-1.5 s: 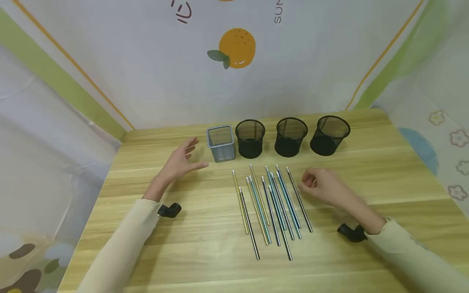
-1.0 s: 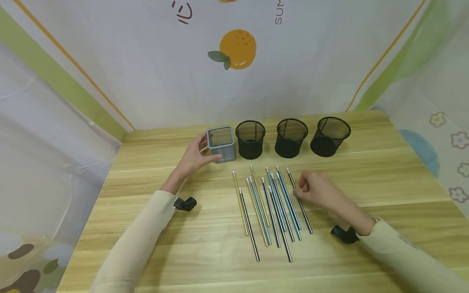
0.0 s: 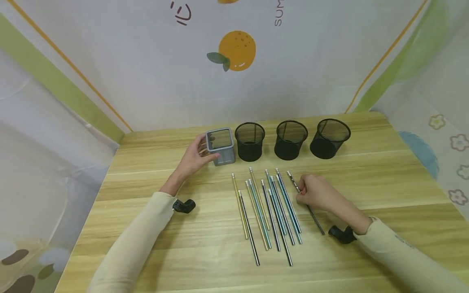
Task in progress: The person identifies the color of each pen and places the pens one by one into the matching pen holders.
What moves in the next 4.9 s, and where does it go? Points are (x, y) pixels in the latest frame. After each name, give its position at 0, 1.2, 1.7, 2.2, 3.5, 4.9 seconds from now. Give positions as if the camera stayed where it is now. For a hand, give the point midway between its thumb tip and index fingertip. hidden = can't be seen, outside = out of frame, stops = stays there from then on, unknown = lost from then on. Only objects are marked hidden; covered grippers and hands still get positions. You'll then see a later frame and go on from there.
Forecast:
black pencil: (306, 203) (321, 187) (328, 172) (335, 156) (369, 116) (344, 134)
right hand: (298, 194) (315, 179) (325, 167) (335, 154) (367, 115) (352, 128)

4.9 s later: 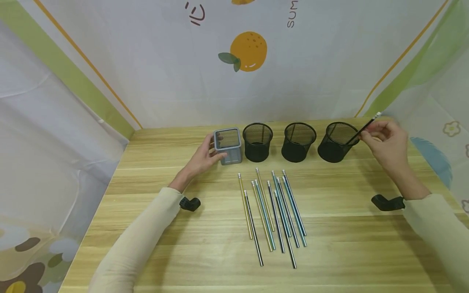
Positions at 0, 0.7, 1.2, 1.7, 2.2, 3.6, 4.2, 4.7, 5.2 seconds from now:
dark blue pencil: (295, 203) (295, 203) (295, 203) (295, 203) (295, 203) (295, 203) (300, 202) (303, 202) (309, 202)
right hand: (362, 132) (357, 139) (336, 155) (313, 178) (303, 185) (290, 189) (295, 191) (296, 193) (299, 193)

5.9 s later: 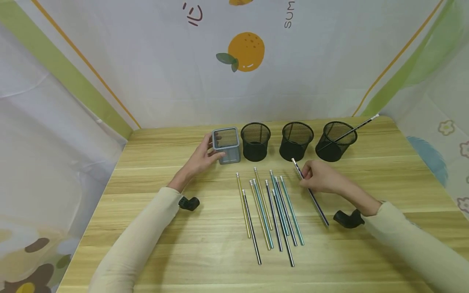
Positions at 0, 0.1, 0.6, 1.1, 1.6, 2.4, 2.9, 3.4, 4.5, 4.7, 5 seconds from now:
dark blue pencil: (310, 192) (310, 190) (312, 178) (309, 164) (314, 152) (326, 117) (326, 114) (313, 127) (300, 135) (289, 130) (289, 130)
right hand: (300, 182) (301, 180) (305, 168) (306, 155) (313, 144) (328, 113) (326, 112) (315, 123) (299, 132) (301, 130) (307, 130)

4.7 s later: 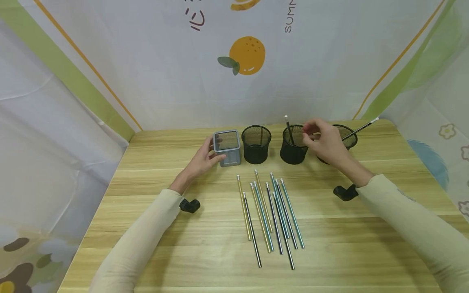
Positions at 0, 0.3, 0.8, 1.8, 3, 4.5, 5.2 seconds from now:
teal pencil: (292, 213) (292, 213) (292, 213) (292, 213) (296, 212) (307, 206) (306, 194)
right hand: (301, 133) (308, 133) (313, 140) (294, 174) (285, 191) (293, 186) (295, 175)

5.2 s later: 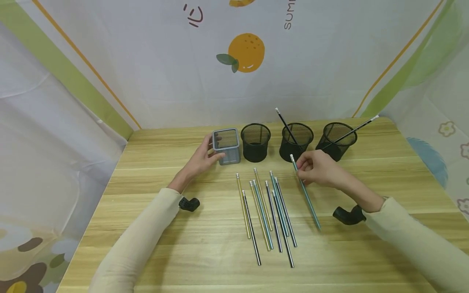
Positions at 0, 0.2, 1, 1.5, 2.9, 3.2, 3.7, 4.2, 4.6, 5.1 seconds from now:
teal pencil: (306, 192) (304, 187) (300, 170) (297, 155) (287, 114) (276, 118) (262, 137) (260, 138) (262, 139) (259, 143)
right hand: (295, 173) (295, 169) (298, 156) (299, 142) (293, 106) (280, 111) (261, 129) (257, 132) (264, 138) (273, 152)

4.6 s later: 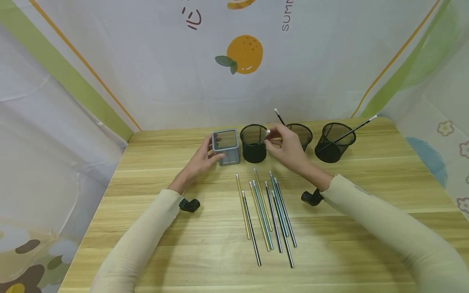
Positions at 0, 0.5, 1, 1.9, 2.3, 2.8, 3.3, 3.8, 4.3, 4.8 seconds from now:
dark blue pencil: (285, 212) (285, 212) (285, 212) (285, 212) (285, 212) (293, 210) (297, 204) (303, 194) (306, 166) (317, 121)
right hand: (263, 138) (272, 152) (277, 170) (279, 189) (280, 190) (283, 190) (283, 185) (290, 172) (303, 147) (323, 108)

